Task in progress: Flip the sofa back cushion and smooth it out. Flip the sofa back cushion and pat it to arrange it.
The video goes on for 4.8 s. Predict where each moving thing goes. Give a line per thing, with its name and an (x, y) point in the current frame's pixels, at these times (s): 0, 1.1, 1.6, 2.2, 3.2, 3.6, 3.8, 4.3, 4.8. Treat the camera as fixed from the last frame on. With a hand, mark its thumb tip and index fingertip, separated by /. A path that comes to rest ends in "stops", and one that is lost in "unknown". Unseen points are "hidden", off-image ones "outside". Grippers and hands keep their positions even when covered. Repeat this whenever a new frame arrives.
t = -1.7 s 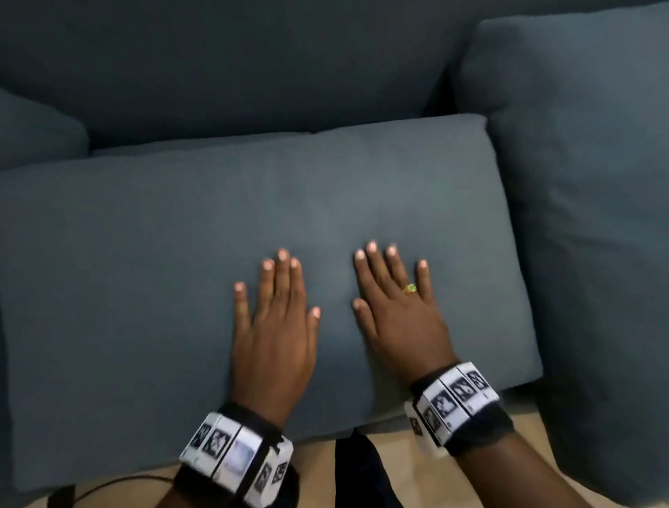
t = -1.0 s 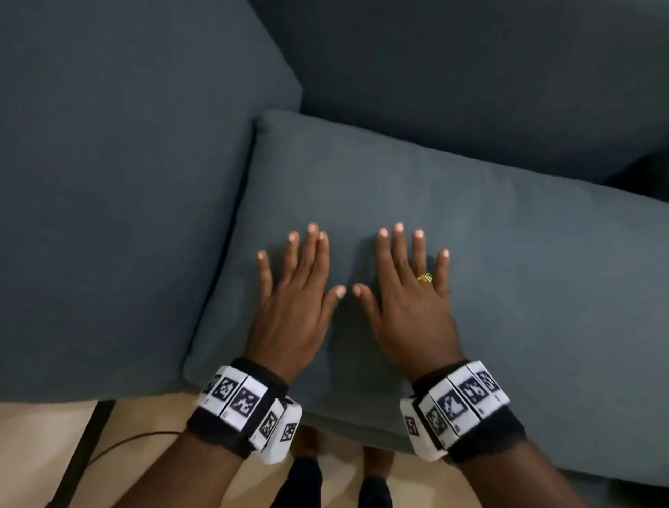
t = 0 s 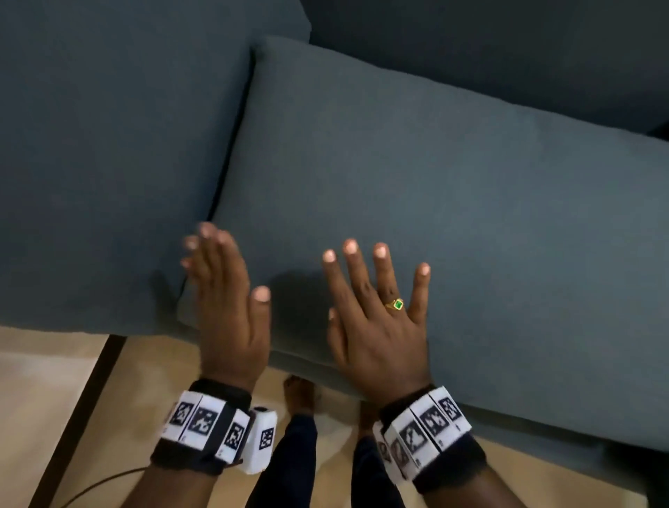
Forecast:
gray-blue rectangular sofa back cushion: (460, 257) (460, 257) (524, 261) (507, 259) (400, 244) (397, 252) (402, 236) (463, 257) (460, 251)
left hand: (263, 278)/(231, 239) (645, 384)/(661, 331) (647, 435)/outside (545, 413)/(594, 384) (267, 330)/(220, 301) (234, 321)/(204, 287) (218, 315)/(179, 286) (217, 296)/(203, 293) (292, 327)/(308, 340)
right hand: (328, 300)/(334, 251) outside outside (567, 413)/(633, 393) (295, 358)/(271, 320) (271, 344)/(237, 314) (313, 366)/(276, 332) (424, 413)/(406, 348) (526, 391)/(521, 340)

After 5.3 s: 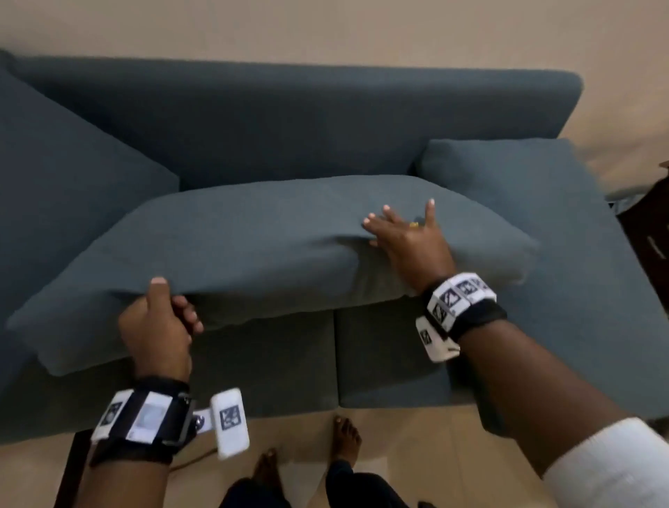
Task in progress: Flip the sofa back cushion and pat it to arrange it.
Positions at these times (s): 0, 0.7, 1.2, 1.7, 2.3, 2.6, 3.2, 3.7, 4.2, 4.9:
gray-blue rectangular sofa back cushion: (277, 257) (269, 241) (248, 186) (212, 172) (255, 183) (258, 204) (269, 219) (272, 227) (278, 217) (314, 206)
left hand: (155, 279)/(178, 303) (155, 205)/(143, 191) (39, 194)/(45, 177) outside/(36, 176) (59, 183)/(52, 186) (126, 164)/(105, 167) (260, 166)/(227, 159) (328, 186)/(296, 141) (368, 177)/(337, 136) (379, 173)/(349, 145)
right hand: (376, 243)/(366, 222) (288, 157)/(307, 136) (53, 195)/(43, 150) (5, 179)/(2, 133) (123, 146)/(143, 121) (192, 146)/(210, 123) (282, 120)/(293, 106) (336, 144)/(343, 134) (414, 133)/(420, 125) (493, 108)/(484, 109)

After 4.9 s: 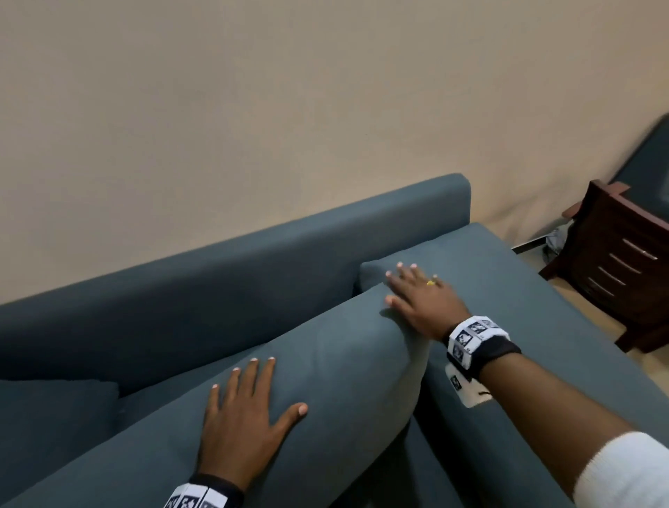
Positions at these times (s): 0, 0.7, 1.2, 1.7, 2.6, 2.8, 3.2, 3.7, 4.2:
gray-blue rectangular sofa back cushion: (246, 445) (203, 497) outside (201, 499) outside outside outside outside outside
left hand: (300, 402)/(267, 355) (267, 433)/(246, 376) (269, 456)/(247, 388) (165, 473)/(153, 429) outside outside outside outside outside
right hand: (388, 294)/(387, 271) (350, 309)/(354, 280) (314, 365)/(324, 331) (253, 422)/(264, 371) outside/(73, 445) outside/(33, 453) outside outside outside

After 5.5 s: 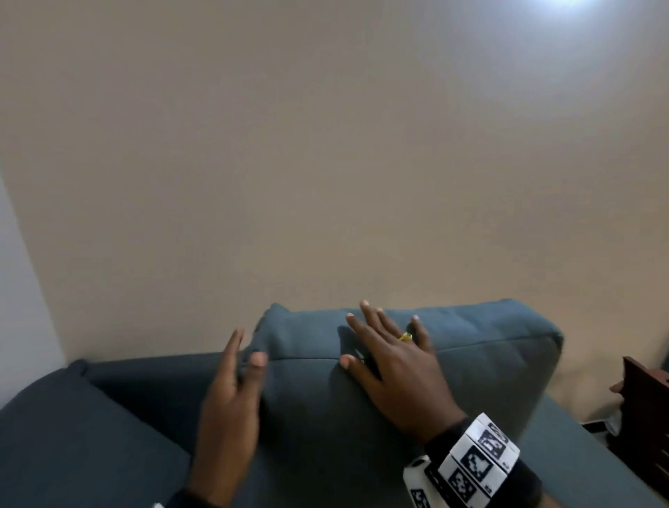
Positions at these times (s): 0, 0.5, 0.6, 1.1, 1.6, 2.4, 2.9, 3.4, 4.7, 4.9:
gray-blue rectangular sofa back cushion: (392, 424) (335, 444) (338, 450) (352, 465) (399, 460) (400, 437) (397, 435) (396, 442) (328, 467) (341, 480)
left hand: (261, 344)/(250, 322) (234, 370)/(222, 337) (219, 382)/(233, 347) (286, 396)/(242, 342) (400, 441)/(374, 373) (486, 468)/(438, 370) (476, 463)/(429, 372) (445, 472)/(408, 374) (228, 441)/(197, 367) (214, 427)/(205, 371)
right hand: (343, 356)/(345, 313) (286, 257)/(289, 203) (244, 362)/(242, 321) (305, 307)/(312, 269) (392, 351)/(387, 307) (525, 336)/(509, 311) (536, 297)/(530, 275) (479, 350)/(454, 317) (273, 318)/(276, 265) (247, 378)/(240, 338)

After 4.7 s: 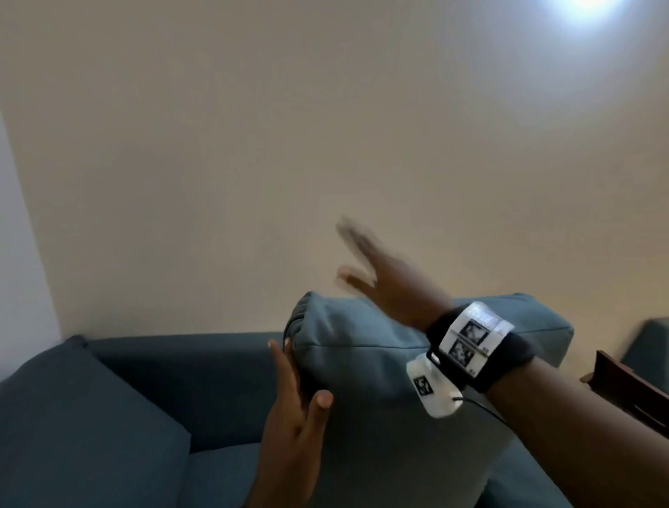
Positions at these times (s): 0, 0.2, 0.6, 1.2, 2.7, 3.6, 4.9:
gray-blue rectangular sofa back cushion: (413, 424) (413, 439) (430, 436) (378, 425) (315, 472) (279, 439) (357, 451)
left hand: (326, 399)/(266, 336) (305, 388)/(272, 340) (343, 373)/(320, 337) (330, 410)/(272, 352) (194, 364)/(205, 369) (170, 359)/(180, 360) (201, 357)/(187, 313)
right hand: (340, 292)/(338, 244) (310, 349)/(298, 311) (340, 350)/(345, 332) (507, 233)/(491, 240) (240, 374)/(261, 382) (394, 300)/(395, 305) (226, 359)/(216, 307)

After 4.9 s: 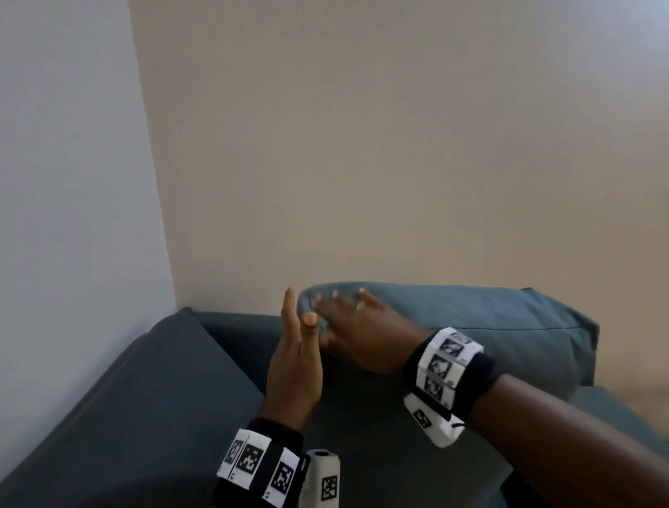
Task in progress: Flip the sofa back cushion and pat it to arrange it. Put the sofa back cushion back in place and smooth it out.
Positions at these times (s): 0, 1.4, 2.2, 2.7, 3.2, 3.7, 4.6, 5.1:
gray-blue rectangular sofa back cushion: (434, 414) (462, 410) (450, 411) (427, 409) (428, 404) (408, 395) (426, 389) (424, 431)
left hand: (309, 315)/(291, 283) (510, 388)/(460, 334) (485, 375)/(444, 322) (378, 330)/(344, 302) (349, 330)/(327, 293) (311, 333)/(293, 296) (374, 408)/(309, 353) (416, 385)/(377, 338)
right hand: (322, 323)/(312, 281) (546, 319)/(514, 294) (573, 295)/(567, 263) (496, 303)/(474, 268) (398, 300)/(394, 266) (376, 249)/(383, 211) (368, 254)/(374, 260) (549, 334)/(553, 352)

